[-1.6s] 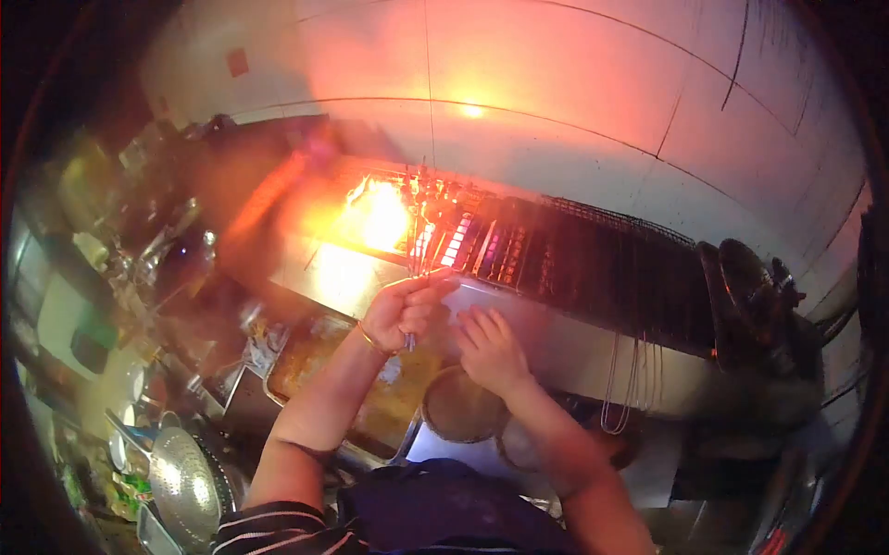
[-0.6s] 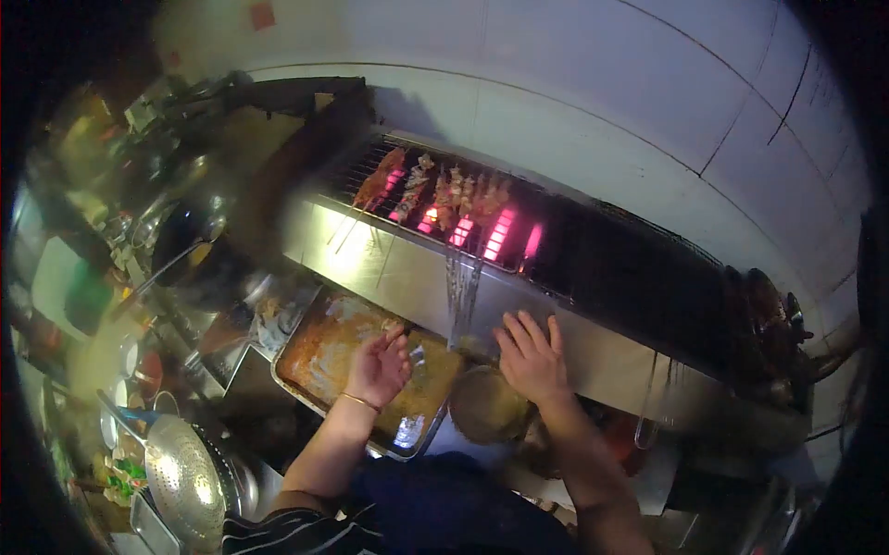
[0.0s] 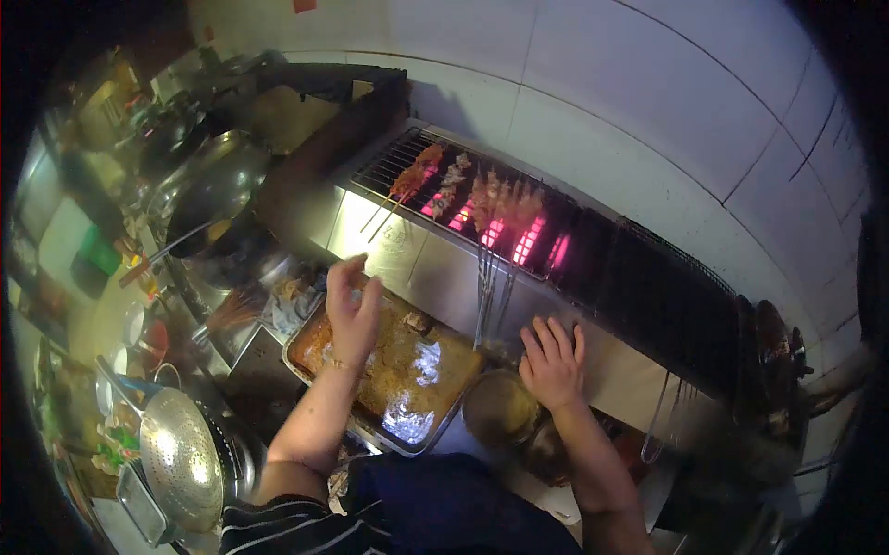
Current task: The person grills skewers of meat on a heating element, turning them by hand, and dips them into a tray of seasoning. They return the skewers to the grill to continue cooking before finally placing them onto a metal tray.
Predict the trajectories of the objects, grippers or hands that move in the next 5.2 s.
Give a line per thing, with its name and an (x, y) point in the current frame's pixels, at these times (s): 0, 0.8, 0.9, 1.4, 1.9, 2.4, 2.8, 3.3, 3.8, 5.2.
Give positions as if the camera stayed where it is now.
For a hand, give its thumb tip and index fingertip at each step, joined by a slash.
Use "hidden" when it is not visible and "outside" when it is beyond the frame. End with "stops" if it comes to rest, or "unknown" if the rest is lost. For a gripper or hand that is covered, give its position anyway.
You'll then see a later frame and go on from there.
left hand: (379, 281)/(367, 258) (377, 200)/(379, 208) (380, 205)/(385, 210) (384, 213)/(391, 216) (381, 220)/(396, 218) (382, 218)/(393, 219) (369, 202)/(375, 198) (394, 234)/(394, 210) (428, 237)/(429, 235) (512, 288)/(513, 293)

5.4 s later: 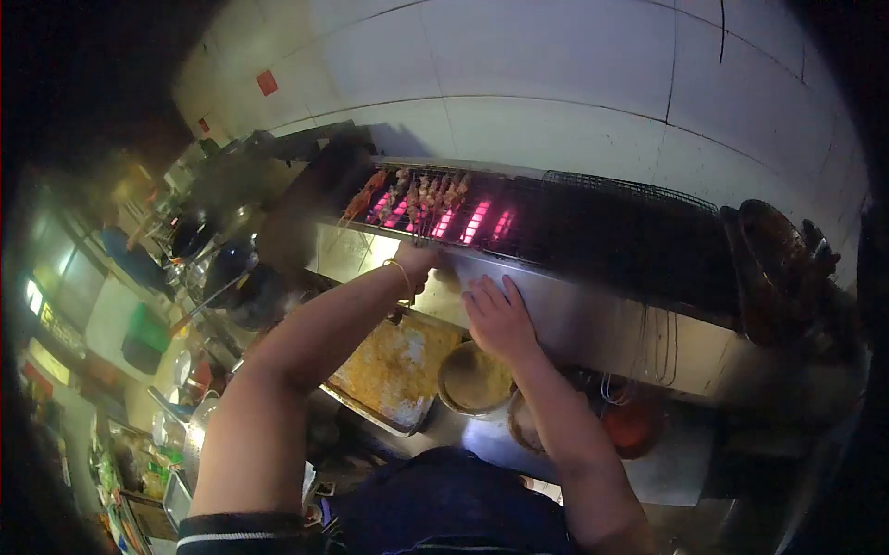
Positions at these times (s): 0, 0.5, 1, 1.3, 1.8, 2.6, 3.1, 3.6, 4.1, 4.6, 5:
left hand: (445, 254)/(440, 248) (401, 259)/(388, 246) (431, 251)/(445, 244) (422, 249)/(447, 238) (407, 264)/(437, 272) (442, 425)/(439, 438) (448, 436)/(436, 450) (445, 435)/(433, 449) (443, 436)/(439, 447) (300, 239)/(300, 232) (329, 226)/(340, 231)

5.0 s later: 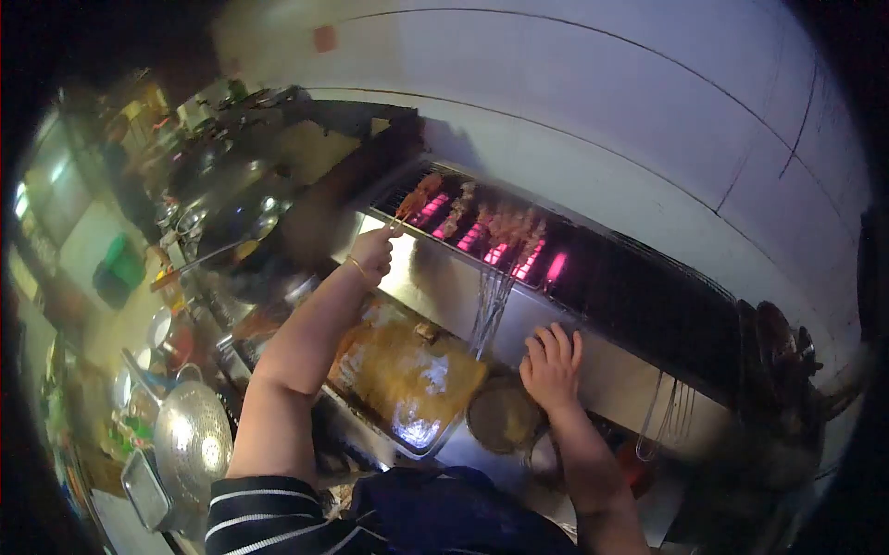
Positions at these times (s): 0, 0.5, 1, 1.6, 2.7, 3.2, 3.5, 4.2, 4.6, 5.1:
bunch of metal meat skewers: (507, 236) (507, 236) (507, 236) (507, 236) (507, 236) (507, 236) (507, 236) (507, 236) (502, 229) (528, 220)
chicken wings on double bamboo skewer: (418, 197) (92, 375) (128, 518) (129, 503) (141, 495) stops
left hand: (388, 226)/(398, 233) (132, 453)/(140, 447) (162, 546)/(165, 541) (158, 534)/(162, 530) (360, 347)/(363, 322) (433, 255)/(423, 249) (427, 246)/(432, 249) (462, 298)/(461, 300) (480, 297)/(465, 283) (513, 294)/(535, 289)
right hand: (530, 358)/(532, 342) (525, 371)/(525, 344) (515, 373)/(513, 347) (477, 373)/(492, 350) (518, 370)/(521, 342) (522, 364)/(525, 341) (524, 359)/(523, 341) (518, 364)/(516, 343) stops

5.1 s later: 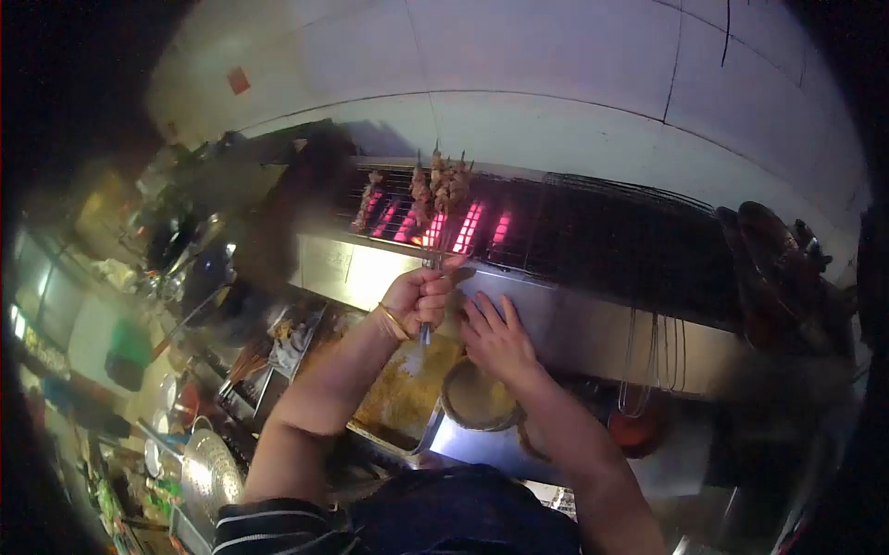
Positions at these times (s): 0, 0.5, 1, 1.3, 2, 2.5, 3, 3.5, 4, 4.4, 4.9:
bunch of metal meat skewers: (439, 191) (428, 206) (429, 208) (429, 208) (429, 208) (340, 270) (278, 359) (289, 361) (296, 357) (368, 388) (368, 387)
left hand: (436, 271)/(460, 259) (419, 267)/(440, 270) (431, 378)/(443, 382) (441, 404)/(447, 411) (400, 284)/(415, 291) (346, 375)/(357, 374) (318, 408)/(323, 407) (323, 409)/(327, 406) (325, 411)/(330, 408) (371, 446)/(378, 446) (378, 450)/(379, 449)
right hand: (470, 343)/(464, 319) (464, 344)/(456, 316) (466, 346)/(456, 315) (465, 346)/(454, 316) (467, 346)/(458, 317) (462, 349)/(453, 317) (372, 412)/(371, 375) (362, 413)/(347, 403) (367, 386)/(372, 385) (347, 345)/(353, 350) (339, 342)/(346, 339)

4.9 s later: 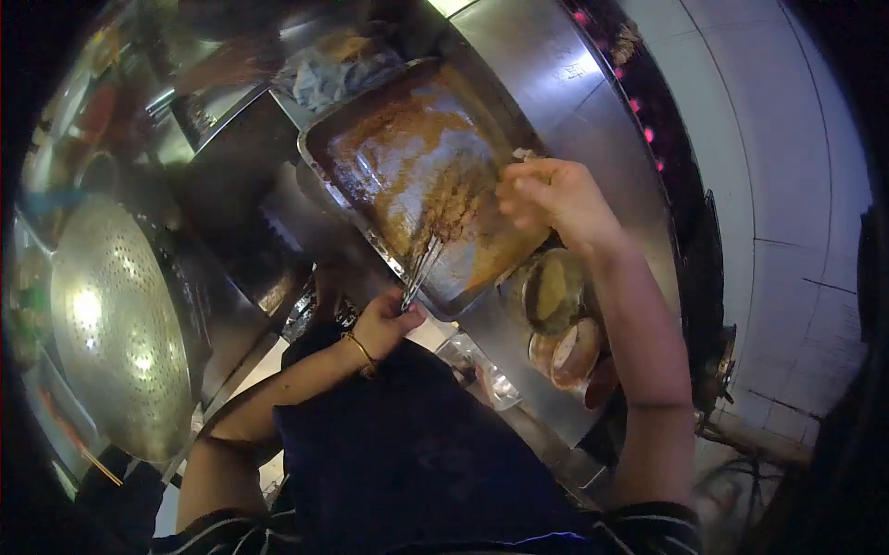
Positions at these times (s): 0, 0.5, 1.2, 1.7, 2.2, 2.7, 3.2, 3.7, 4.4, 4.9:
bunch of metal meat skewers: (444, 211) (438, 209) (443, 209) (386, 145) (425, 167) (447, 207) (457, 221) (396, 140) (671, 119) (669, 118)
left hand: (420, 308)/(416, 305) (411, 298)/(412, 299) (419, 299)/(419, 300) (384, 232)/(395, 246) (404, 259)/(421, 274) (431, 294)/(429, 294) (436, 294)/(442, 315) (404, 277)/(415, 281) (663, 170)/(663, 180) (580, 118)/(600, 136)
right hand: (529, 165)/(519, 158) (550, 174)/(537, 164) (579, 216)/(568, 173) (434, 193)/(462, 158) (477, 199)/(474, 200) (569, 173)/(556, 166) (598, 199)/(605, 160) (621, 234)/(642, 205) (607, 246)/(628, 224) (604, 243)/(629, 223)

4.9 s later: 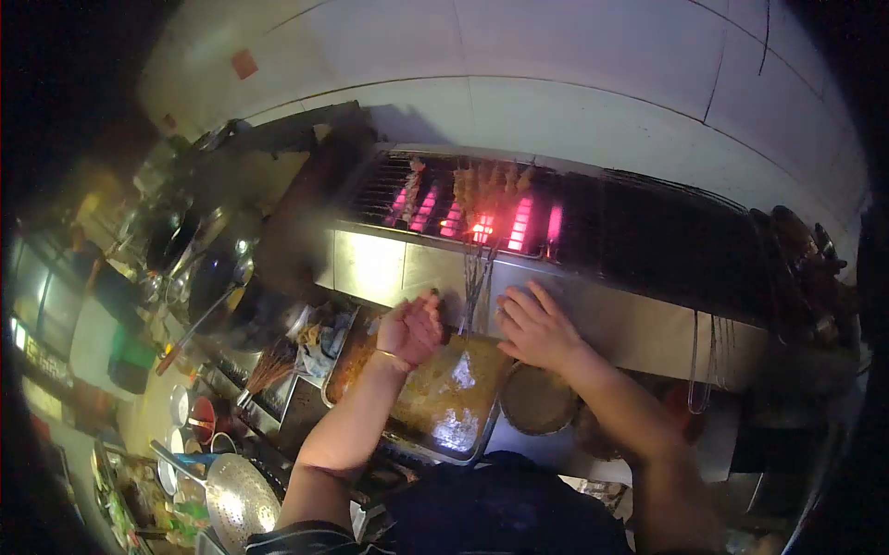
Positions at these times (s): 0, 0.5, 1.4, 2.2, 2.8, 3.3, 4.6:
single skewer of pale meat pieces: (411, 190) (414, 190) (432, 191) stops
left hand: (410, 294)/(434, 287) (408, 257)/(422, 250) (410, 257)/(424, 252) (422, 327)/(436, 334) (446, 454)/(436, 441) (398, 421)/(375, 419) (398, 420)/(385, 416)

